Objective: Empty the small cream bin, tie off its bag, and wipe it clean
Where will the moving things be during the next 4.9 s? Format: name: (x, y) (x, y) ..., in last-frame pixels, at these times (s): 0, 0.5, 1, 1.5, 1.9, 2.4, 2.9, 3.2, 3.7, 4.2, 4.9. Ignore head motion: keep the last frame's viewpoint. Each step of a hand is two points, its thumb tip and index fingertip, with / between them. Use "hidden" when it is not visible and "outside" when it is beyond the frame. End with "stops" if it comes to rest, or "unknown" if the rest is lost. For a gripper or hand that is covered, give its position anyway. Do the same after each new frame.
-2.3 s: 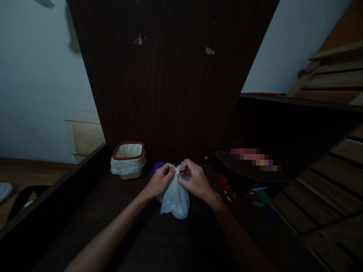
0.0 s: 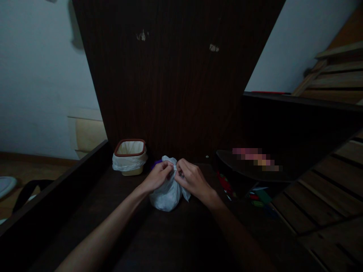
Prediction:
right hand: (179, 172)/(177, 174) (180, 176)/(184, 175) (177, 172)/(177, 173) (178, 173)/(178, 176) (180, 175)/(184, 174) (177, 175)/(179, 174) (175, 174)/(177, 173) (176, 173)/(182, 172) (175, 172)/(176, 171) (176, 170)/(185, 167) (177, 170)/(180, 164)

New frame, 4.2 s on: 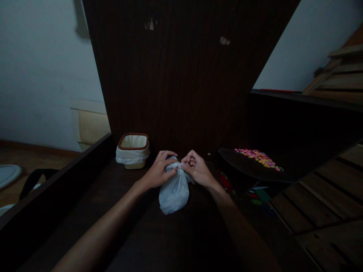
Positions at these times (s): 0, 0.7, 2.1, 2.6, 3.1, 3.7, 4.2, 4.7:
white plastic bag of crumpled paper: (174, 190) (173, 190) (172, 189) (172, 186) (171, 183) (171, 183) (172, 181) (169, 185)
left hand: (176, 169)/(180, 166) (176, 162)/(178, 161) (176, 165)/(176, 166) (173, 163)/(176, 164) (173, 161)/(176, 158) (173, 159)/(176, 161) (173, 157)/(176, 159) (171, 155)/(173, 155)
right hand: (179, 166)/(188, 163) (179, 165)/(183, 160) (181, 162)/(179, 164) (181, 162)/(180, 161) (178, 164)/(177, 167) (181, 165)/(182, 171) (178, 168)/(182, 168) (185, 175)/(190, 172)

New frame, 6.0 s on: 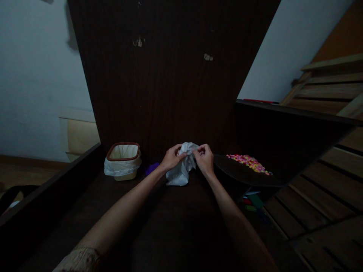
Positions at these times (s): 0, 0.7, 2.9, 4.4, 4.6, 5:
small cream bin: (124, 166) (124, 166) (152, 212) (155, 210) stops
brown bin rim ring: (123, 152) (123, 152) (139, 184) (88, 214) stops
empty white bin liner: (123, 163) (123, 163) (151, 211) (158, 210) (158, 210) (152, 207)
left hand: (188, 156)/(188, 149) (173, 151)/(177, 149) (135, 199)/(143, 192) (127, 230)/(126, 204) (122, 225)/(120, 201) (129, 223)/(114, 188)
right hand: (193, 149)/(195, 150) (198, 146)/(197, 145) (152, 240)/(179, 177) unknown

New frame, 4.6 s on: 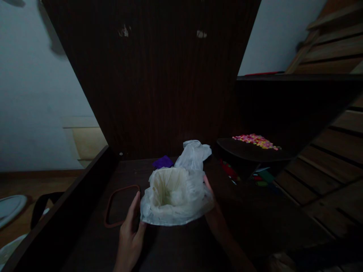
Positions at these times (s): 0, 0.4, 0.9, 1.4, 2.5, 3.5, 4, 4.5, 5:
empty white bin liner: (175, 197) (170, 195) (164, 173) (152, 147) (170, 136) (143, 167) (138, 163) (145, 163) (143, 159)
left hand: (145, 214)/(139, 195) (152, 211)/(131, 184) (164, 184)/(155, 147) (150, 130)/(150, 136) (169, 150)/(164, 127) (140, 163)/(143, 162) (139, 164)/(139, 158) (146, 163)/(144, 165) (143, 162)/(145, 162)
right hand: (202, 179)/(194, 167) (203, 194)/(192, 171) (167, 173)/(153, 159) (161, 159)/(159, 136) (171, 125)/(168, 132) unknown

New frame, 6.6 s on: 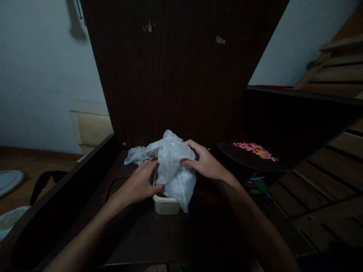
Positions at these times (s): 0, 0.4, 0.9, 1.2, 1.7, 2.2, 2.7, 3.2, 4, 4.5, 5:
white plastic bag of crumpled paper: (175, 168) (173, 161) (169, 167) (166, 160) (161, 162) (176, 168) (188, 159) (175, 187) (171, 195) stops
small cream bin: (167, 200) (167, 200) (167, 200) (167, 200) (167, 200) (167, 200) (167, 200) (167, 200) (167, 200) (171, 193) (174, 192)
left hand: (162, 183)/(163, 166) (177, 185)/(165, 150) (160, 152)/(160, 151) (144, 146)/(141, 131) (159, 129)/(158, 128) (191, 215)/(202, 177) (162, 178)/(174, 184) (156, 212)/(156, 162) (159, 177)/(167, 174) (152, 179)/(165, 185) (153, 172)/(155, 160)
right hand: (181, 161)/(181, 153) (183, 164)/(181, 151) (189, 161)/(196, 155) (199, 155)/(203, 144) (174, 189)/(171, 189) (189, 160)/(184, 158) (234, 140)/(240, 138) (215, 188)/(204, 166) (183, 202)/(182, 163) (180, 217)/(175, 182) (199, 194)/(189, 162)

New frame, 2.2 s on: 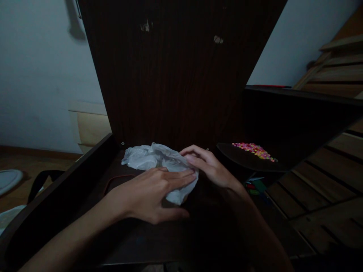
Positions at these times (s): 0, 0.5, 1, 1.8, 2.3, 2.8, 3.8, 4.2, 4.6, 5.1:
white plastic bag of crumpled paper: (172, 168) (183, 159) (171, 187) (167, 194) (166, 195) (166, 195) (166, 199) (165, 198) (163, 197) (163, 200)
left hand: (186, 216)/(199, 177) (156, 178)/(169, 184) (152, 212)/(152, 161) (156, 177)/(164, 174) (150, 179)/(162, 185) (149, 171)/(152, 160) (168, 169)/(165, 172) (168, 165)/(167, 165) (155, 161)/(154, 166) (151, 167)/(154, 169)
right hand: (185, 160)/(180, 158) (231, 140)/(237, 138) (212, 188)/(202, 166) (179, 202)/(180, 163) (177, 217)/(173, 182) (196, 194)/(187, 162) (186, 178)/(189, 185) (189, 165)/(186, 167) (179, 162)/(175, 162) (178, 170)/(176, 170)

